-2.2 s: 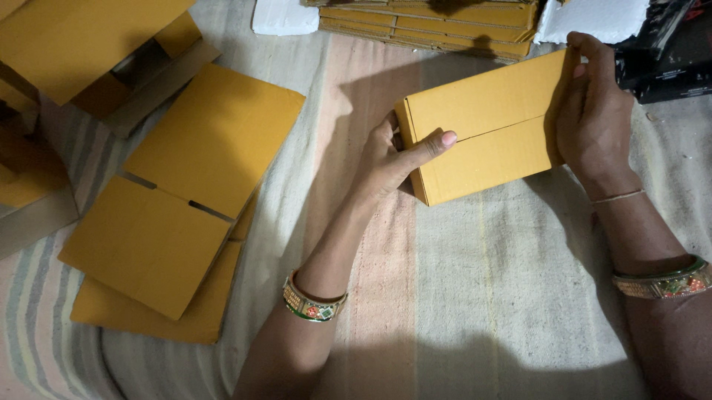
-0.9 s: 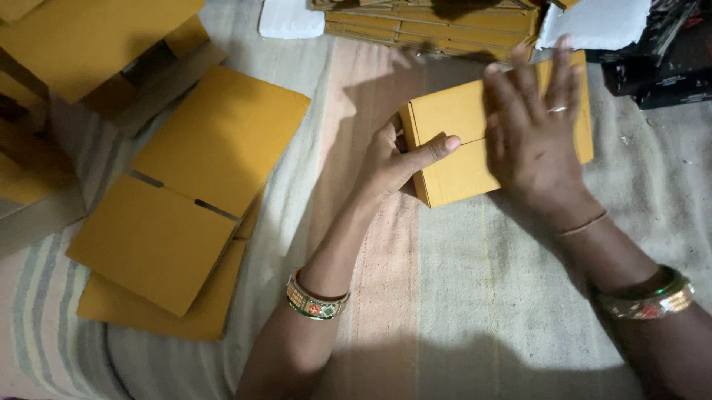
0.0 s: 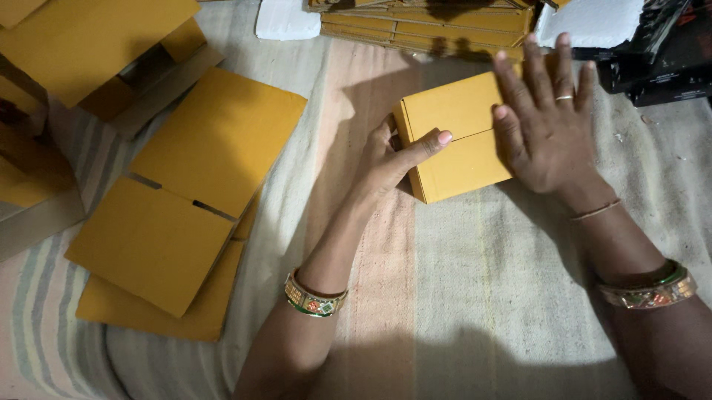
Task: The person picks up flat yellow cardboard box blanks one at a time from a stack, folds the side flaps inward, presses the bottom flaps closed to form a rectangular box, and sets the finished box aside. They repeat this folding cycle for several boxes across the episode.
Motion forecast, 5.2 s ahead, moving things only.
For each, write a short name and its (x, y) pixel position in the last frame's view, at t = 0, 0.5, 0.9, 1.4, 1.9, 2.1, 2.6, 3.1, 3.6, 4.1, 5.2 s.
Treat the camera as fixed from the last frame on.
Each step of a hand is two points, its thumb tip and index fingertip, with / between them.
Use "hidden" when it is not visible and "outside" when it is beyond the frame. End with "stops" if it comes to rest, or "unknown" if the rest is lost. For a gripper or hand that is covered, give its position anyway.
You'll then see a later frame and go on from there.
folded yellow cardboard box: (492, 126) (495, 123) (493, 126) (492, 125) (494, 124) (496, 122) (495, 126) (493, 126) (494, 124) (515, 93) (525, 104)
left hand: (442, 140)/(424, 114) (446, 139)/(425, 112) (446, 140)/(428, 112) (443, 141)/(423, 115) (446, 138)/(426, 112) (447, 140)/(424, 114) (448, 141)/(430, 113) (444, 139)/(426, 113) (444, 140)/(426, 114) (472, 160)/(436, 103) (478, 169)/(459, 107)
right hand: (501, 109)/(504, 53) (552, 82)/(574, 28) (449, 144)/(438, 92) (471, 125)/(465, 70) (543, 87)/(557, 35) (560, 81)/(581, 29) (456, 146)/(451, 91) (473, 132)/(475, 73) (551, 84)/(574, 36) (572, 80)/(572, 42) (606, 64)/(587, 45)

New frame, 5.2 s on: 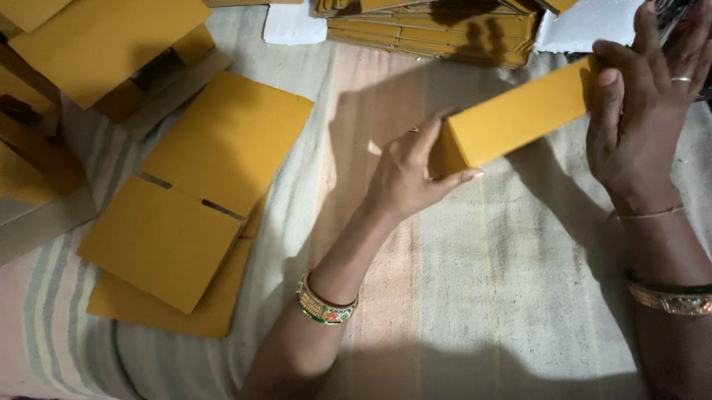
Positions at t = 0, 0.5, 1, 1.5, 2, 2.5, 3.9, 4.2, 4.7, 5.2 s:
folded yellow cardboard box: (527, 109) (544, 152) (538, 154) (540, 156) (544, 149) (524, 129) (496, 125) (481, 131) (473, 137) (478, 125)
left hand: (481, 172)/(463, 111) (475, 175)/(510, 157) (472, 183)/(503, 154) (465, 179)/(502, 155) (480, 183)/(499, 144) (466, 160)/(443, 110) (504, 204)/(498, 77) (555, 176)/(602, 39) (557, 177)/(566, 43) (495, 191)/(474, 67)
right hand: (606, 70)/(587, 52) (525, 138)/(509, 142) (509, 139)/(506, 146) (600, 85)/(566, 110) (682, 72)/(595, 105) (606, 97)/(617, 40) (570, 81)/(554, 57) (554, 96)/(546, 68) (551, 93)/(544, 62) (553, 83)/(545, 56)

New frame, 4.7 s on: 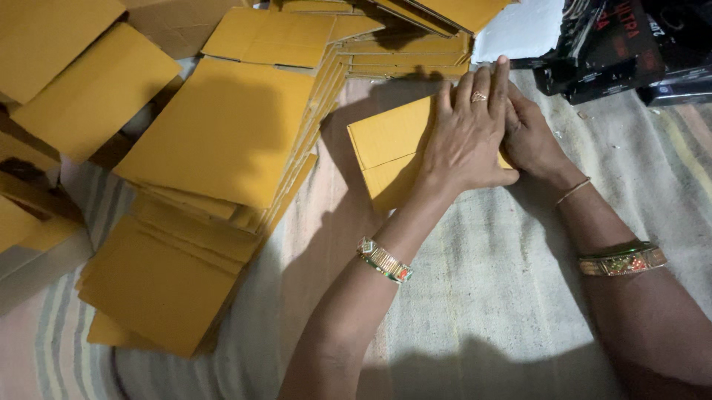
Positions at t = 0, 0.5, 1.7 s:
left hand: (512, 175)/(494, 57) (457, 194)/(417, 86) (394, 139)/(370, 124)

